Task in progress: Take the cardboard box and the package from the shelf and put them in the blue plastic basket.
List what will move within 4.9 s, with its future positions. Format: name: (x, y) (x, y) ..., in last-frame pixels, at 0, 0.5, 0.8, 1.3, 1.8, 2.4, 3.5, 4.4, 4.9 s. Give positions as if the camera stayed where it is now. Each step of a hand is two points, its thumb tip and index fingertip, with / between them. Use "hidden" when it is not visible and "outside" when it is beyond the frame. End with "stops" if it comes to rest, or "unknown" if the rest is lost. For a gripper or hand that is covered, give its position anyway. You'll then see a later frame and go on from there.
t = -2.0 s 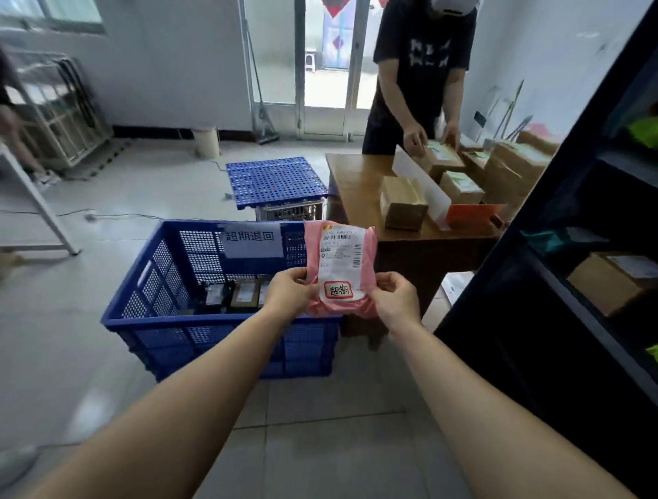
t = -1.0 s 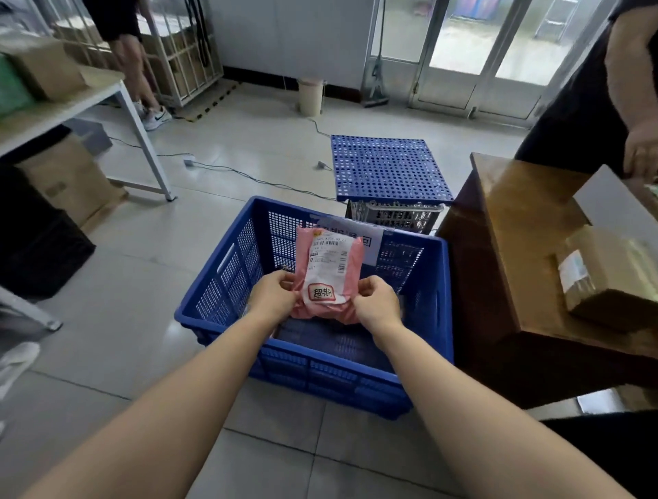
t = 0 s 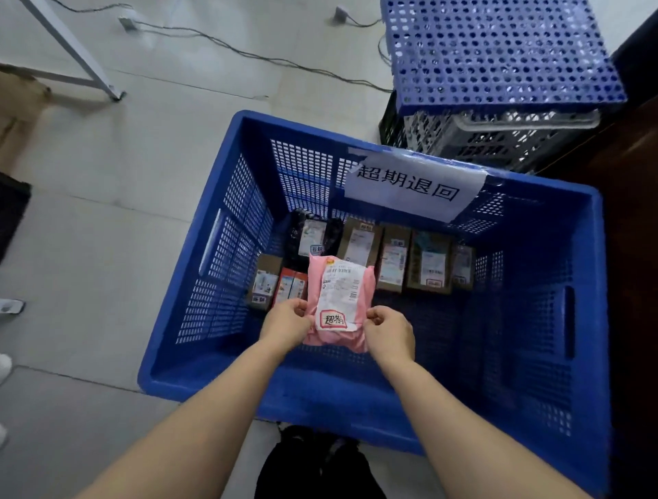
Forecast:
pink plastic mailer package: (339, 302) (333, 305) (328, 305) (323, 292) (330, 301) (330, 301) hidden hidden hidden
left hand: (311, 317)/(310, 304) (316, 316)/(316, 314) (314, 316)/(314, 318) (314, 315)/(317, 311) (311, 315)/(309, 305) (358, 299)/(354, 276) unknown
right hand: (367, 317)/(359, 319) (344, 319)/(343, 321) (339, 318)/(337, 319) (325, 311)/(323, 306) (346, 317)/(351, 308) (407, 305)/(416, 284) unknown

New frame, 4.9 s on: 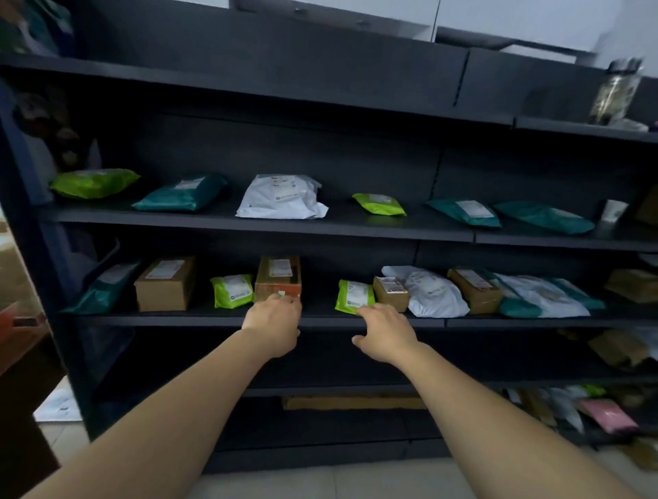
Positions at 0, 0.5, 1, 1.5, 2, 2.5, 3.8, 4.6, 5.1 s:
small cardboard box with scribbled label: (391, 292) (391, 292) (391, 292) (391, 292) (391, 292) (385, 294) (332, 283) (159, 415) outside
lime green mailer package: (355, 296) (355, 296) (355, 296) (352, 305) (341, 302) (335, 308) (323, 307) (323, 307) hidden
left hand: (299, 326)/(297, 306) (332, 303)/(330, 292) (347, 304)/(340, 298) (342, 305)/(329, 297) (327, 297)/(328, 295) (365, 285)/(355, 282) (340, 299)/(332, 291) (181, 447)/(149, 443) outside
right hand: (351, 336)/(357, 309) (369, 307)/(373, 294) (370, 300)/(371, 295) (361, 307)/(368, 304) (356, 300)/(357, 295) (383, 274)/(381, 269) (353, 296)/(343, 279) (207, 419)/(179, 391) outside

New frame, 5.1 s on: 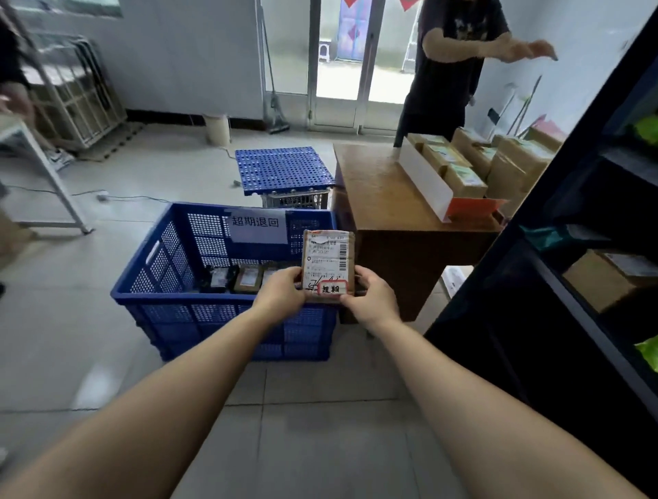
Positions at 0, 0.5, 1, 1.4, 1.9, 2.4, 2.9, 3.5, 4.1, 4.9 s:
small cardboard box with scribbled label: (328, 265) (264, 226) (232, 223) (230, 229) (241, 253) (249, 292) (251, 312) stops
left hand: (313, 288)/(311, 270) (255, 240)/(252, 231) (218, 229)/(219, 225) (217, 230)/(217, 227) (231, 253)/(232, 252) (238, 291)/(239, 289) (239, 314)/(241, 314) (237, 312)/(238, 310) (243, 261)/(245, 259) (253, 205)/(258, 202)
right hand: (339, 292)/(351, 264) (273, 238)/(276, 220) (234, 222)/(240, 214) (233, 226)/(239, 219) (245, 245)/(248, 243) (252, 285)/(254, 286) (250, 311)/(255, 310) (252, 311)/(258, 309) (260, 261)/(267, 258) (273, 216)/(290, 209)

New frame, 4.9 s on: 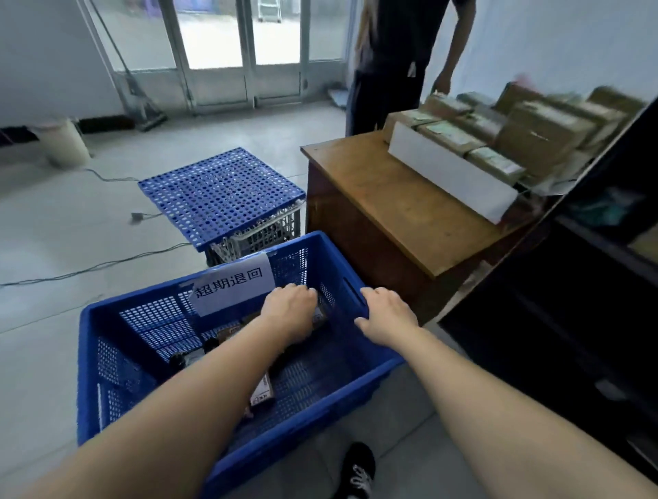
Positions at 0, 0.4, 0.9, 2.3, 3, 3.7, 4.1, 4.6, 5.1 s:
left hand: (308, 309)/(310, 299) (436, 312)/(434, 292) outside outside outside outside outside outside outside
right hand: (354, 316)/(362, 291) (494, 344)/(509, 315) outside outside outside outside outside outside outside

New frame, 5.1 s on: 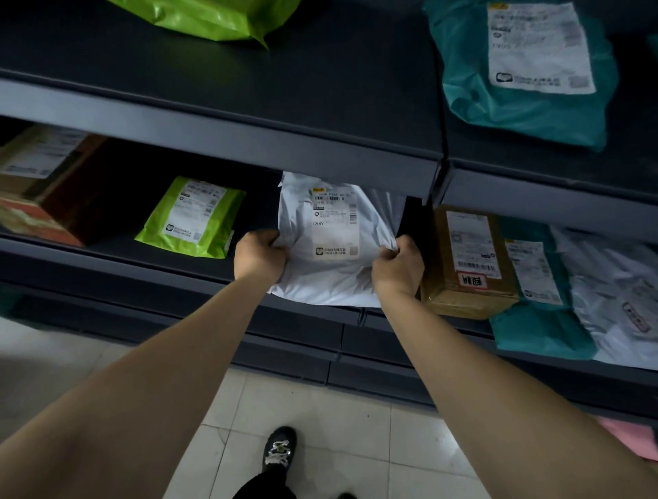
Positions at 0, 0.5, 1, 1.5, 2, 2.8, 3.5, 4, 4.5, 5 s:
white plastic mailer package: (334, 241) (335, 251) (328, 253) stops
medium brown cardboard box with white label: (469, 260) (469, 260) (465, 260) (460, 258) (462, 270) (468, 263) (462, 268) (421, 232) (172, 280) outside
left hand: (278, 250)/(281, 258) (339, 250)/(318, 213) (453, 276)/(440, 262) (428, 262)/(432, 241) (430, 253)/(440, 235) (425, 253)/(432, 207) (450, 280)/(447, 266) (394, 264)/(389, 234) (124, 338)/(113, 293) outside
right hand: (393, 247)/(389, 250) (392, 254)/(402, 235) (480, 279)/(495, 273) (493, 259)/(495, 261) (472, 289)/(539, 234) (517, 261)/(521, 275) (500, 269)/(509, 288) (461, 251)/(467, 234) (217, 298)/(225, 275) outside

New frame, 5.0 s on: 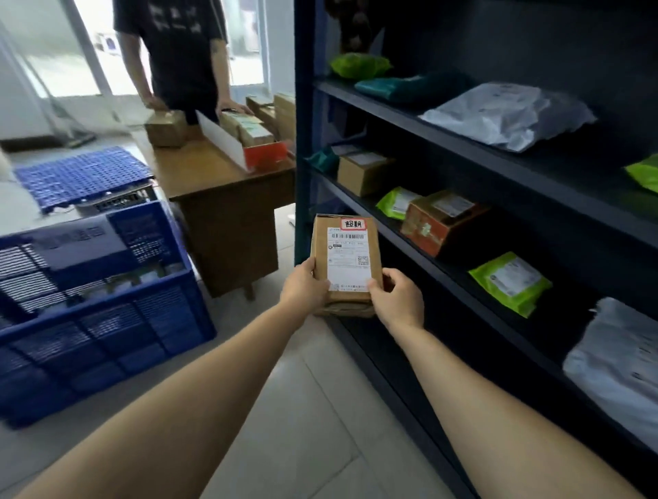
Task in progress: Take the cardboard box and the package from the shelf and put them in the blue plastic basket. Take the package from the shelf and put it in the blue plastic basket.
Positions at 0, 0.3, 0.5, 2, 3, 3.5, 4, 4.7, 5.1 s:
medium brown cardboard box with white label: (347, 263) (241, 253) (191, 248) (92, 243) (134, 318) (141, 331) stops
left hand: (325, 278)/(322, 258) (213, 269)/(206, 246) (161, 262)/(161, 246) (70, 246)/(69, 242) (115, 324)/(116, 321) (130, 337)/(127, 337) (102, 314)/(103, 311) (66, 236)/(74, 230) (69, 202)/(80, 196)
right hand: (371, 277)/(375, 272) (257, 261)/(262, 258) (203, 249)/(210, 245) (98, 231)/(99, 235) (136, 313)/(136, 315) (139, 329)/(144, 330) (122, 304)/(130, 301) (96, 228)/(106, 222) (94, 205)/(113, 195)

